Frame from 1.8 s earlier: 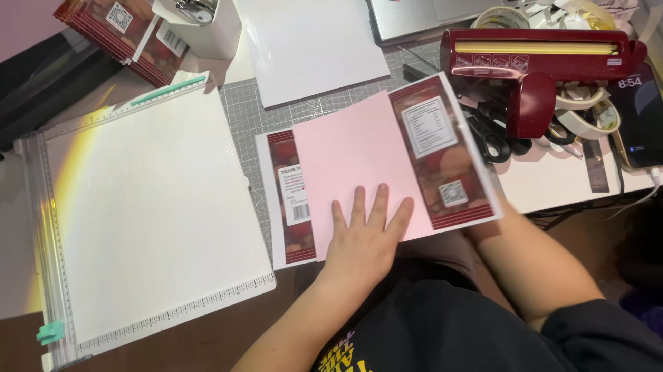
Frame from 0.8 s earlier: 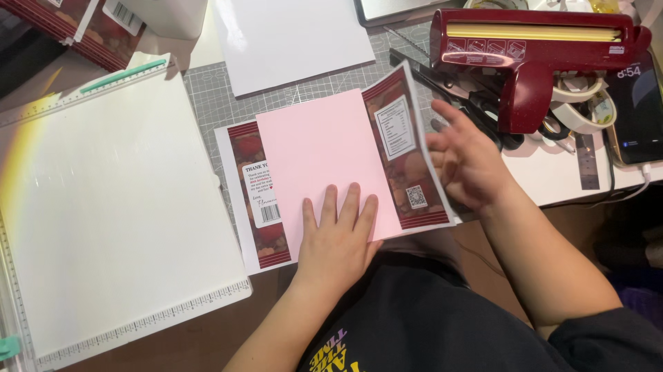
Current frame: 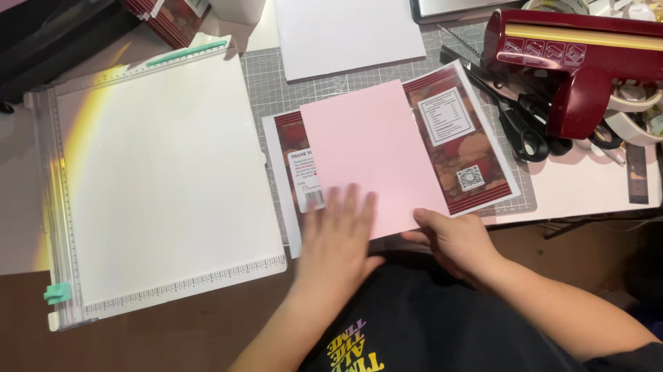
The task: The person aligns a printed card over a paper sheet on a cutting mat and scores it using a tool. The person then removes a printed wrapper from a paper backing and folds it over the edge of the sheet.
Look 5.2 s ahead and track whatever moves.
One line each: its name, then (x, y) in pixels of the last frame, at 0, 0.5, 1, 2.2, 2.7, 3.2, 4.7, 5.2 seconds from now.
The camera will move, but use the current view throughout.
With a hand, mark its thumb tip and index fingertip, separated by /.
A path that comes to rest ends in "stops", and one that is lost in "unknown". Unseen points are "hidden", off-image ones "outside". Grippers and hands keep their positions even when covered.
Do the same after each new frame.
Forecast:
pink card: (373, 163) (399, 150) (514, 104) (398, 133) (350, 143) (337, 146) (334, 141) (333, 141)
dark red printed wrapper sheet: (387, 159) (418, 146) (538, 112) (415, 122) (361, 135) (357, 143) (339, 146) (339, 146)
white paper trimmer and scoring board: (155, 184) (158, 186) (236, 177) (321, 162) stops
left hand: (378, 264)/(374, 193) (271, 253)/(271, 228) (360, 279)/(355, 264) (459, 282)/(447, 257) (372, 165)/(342, 131) (345, 152)/(325, 115) (344, 145)/(309, 107) (343, 146)/(309, 108)
right hand: (412, 209)/(416, 229) (449, 210)/(457, 219) (542, 193)/(548, 208) (451, 183)/(457, 187) (385, 189)/(389, 198) (381, 202)/(387, 204) (589, 278)/(584, 300) unknown

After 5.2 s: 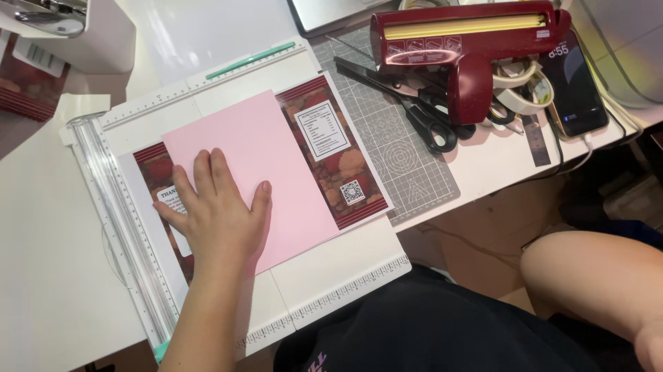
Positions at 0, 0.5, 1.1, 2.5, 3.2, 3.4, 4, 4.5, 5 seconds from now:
white scoring stylus with lilac end: (509, 122) (500, 131) (490, 141) (279, 178) (276, 173) (277, 173) (275, 175) stops
left hand: (262, 184)/(214, 152) (261, 185)/(213, 153) (261, 185)/(211, 153) (222, 165)/(178, 144) (238, 157)/(177, 137) (237, 156)/(177, 135) (225, 139)/(157, 132) (241, 170)/(182, 159) (282, 247)/(214, 228)

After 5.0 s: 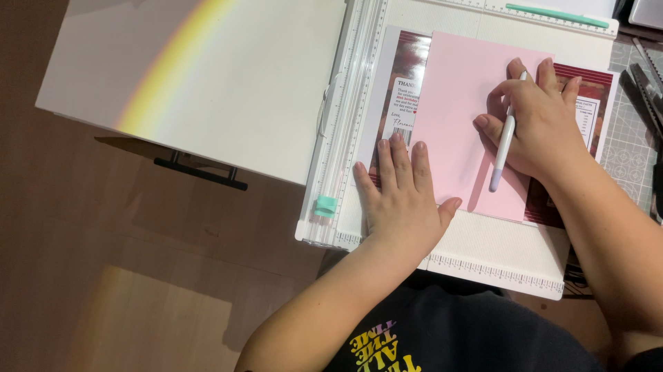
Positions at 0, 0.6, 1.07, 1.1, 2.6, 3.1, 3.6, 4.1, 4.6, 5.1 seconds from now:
dark red printed wrapper sheet: (486, 131) (483, 129) (482, 131) (483, 131) (486, 130) (486, 130) (486, 130) (499, 123) (496, 126) (504, 123)
white scoring stylus with lilac end: (507, 134) (508, 133) (506, 137) (507, 137) (551, 169) (549, 175) (548, 176) outside (542, 167) (547, 170)
left hand: (458, 200)/(419, 142) (454, 155)/(416, 105) (470, 70)/(417, 29) (469, 70)/(417, 29) (524, 90)/(528, 58) (515, 89)/(521, 57) (517, 93)/(523, 61) (520, 96)/(525, 65) (529, 96)/(529, 63) (542, 91)/(554, 67)
right hand: (480, 118)/(498, 108) (481, 119)/(498, 111) (482, 122)/(498, 109) (482, 122)/(498, 109) (530, 144)/(543, 132) (525, 151)/(540, 133) (520, 155)/(540, 136) (655, 97)/(661, 96) (513, 152)/(554, 125) (516, 161)/(545, 128)

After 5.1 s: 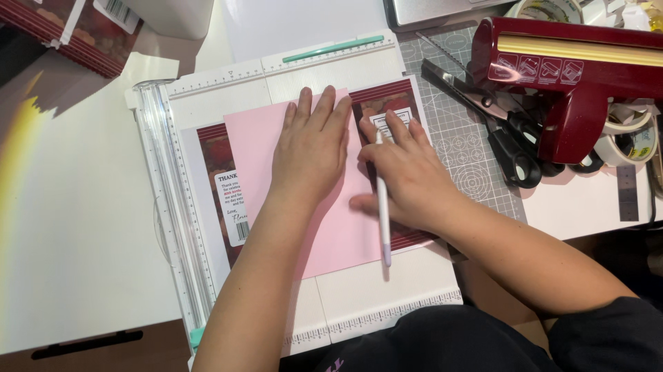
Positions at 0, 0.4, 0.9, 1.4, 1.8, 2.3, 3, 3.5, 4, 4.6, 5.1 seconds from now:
white scoring stylus with lilac end: (382, 199) (380, 200) (385, 207) (384, 206) (384, 206) (384, 209) (382, 198) (382, 196) (372, 228) (424, 203) (391, 135)
right hand: (352, 205)/(364, 160) (350, 218)/(360, 162) (354, 216)/(361, 173) (355, 214)/(361, 172) (354, 216)/(362, 174) (354, 215)/(363, 174) (361, 243)/(376, 165) (364, 242)/(379, 171) (366, 263)/(357, 194) (384, 181)/(405, 162) (369, 120)/(378, 111)

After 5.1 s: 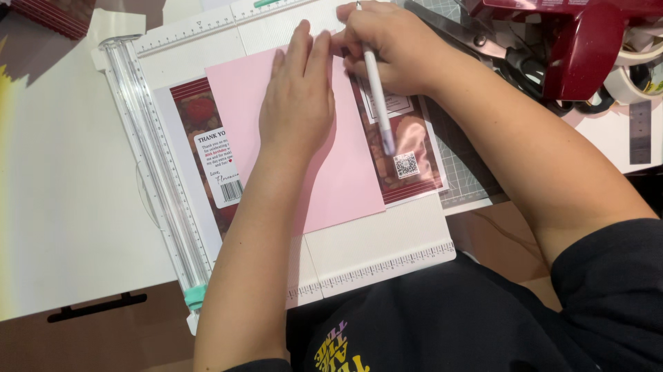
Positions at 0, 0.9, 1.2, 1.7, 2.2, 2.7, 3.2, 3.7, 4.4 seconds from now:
left hand: (320, 76)/(320, 30) (311, 201)/(284, 161) (319, 209)/(295, 166) (343, 225)/(313, 171) (344, 227)/(313, 165) (347, 224)/(319, 168) (350, 223)/(324, 172) (351, 221)/(325, 171) (332, 88)/(328, 48)
right hand: (350, 65)/(358, 54) (346, 77)/(363, 58) (345, 79)/(363, 57) (344, 79)/(364, 59) (342, 79)/(362, 60) (345, 90)/(362, 57) (346, 91)/(362, 58) (344, 89)/(361, 58) (349, 65)/(365, 39)

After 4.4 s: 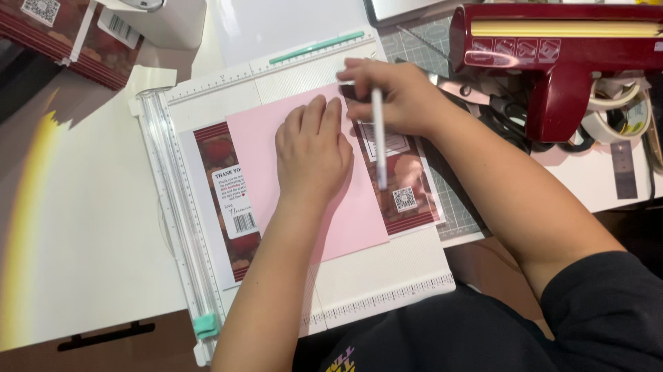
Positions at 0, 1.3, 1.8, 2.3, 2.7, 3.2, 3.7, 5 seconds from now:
white scoring stylus with lilac end: (379, 126) (400, 84) (409, 136) (465, 267) (407, 108) (389, 96) (426, 221) (373, 218)
left hand: (338, 134)/(335, 100) (337, 136)/(325, 96) (338, 136)/(327, 97) (340, 134)/(331, 95) (340, 133)/(332, 96) (341, 134)/(329, 95) (341, 134)/(332, 97) (312, 132)/(315, 112)
right hand: (353, 115)/(366, 93) (347, 83)/(360, 86) (357, 125)/(370, 129) (404, 245)/(412, 247) (355, 109)/(366, 105) (345, 92)/(355, 90) (383, 194)/(389, 191) (380, 206)/(345, 194)

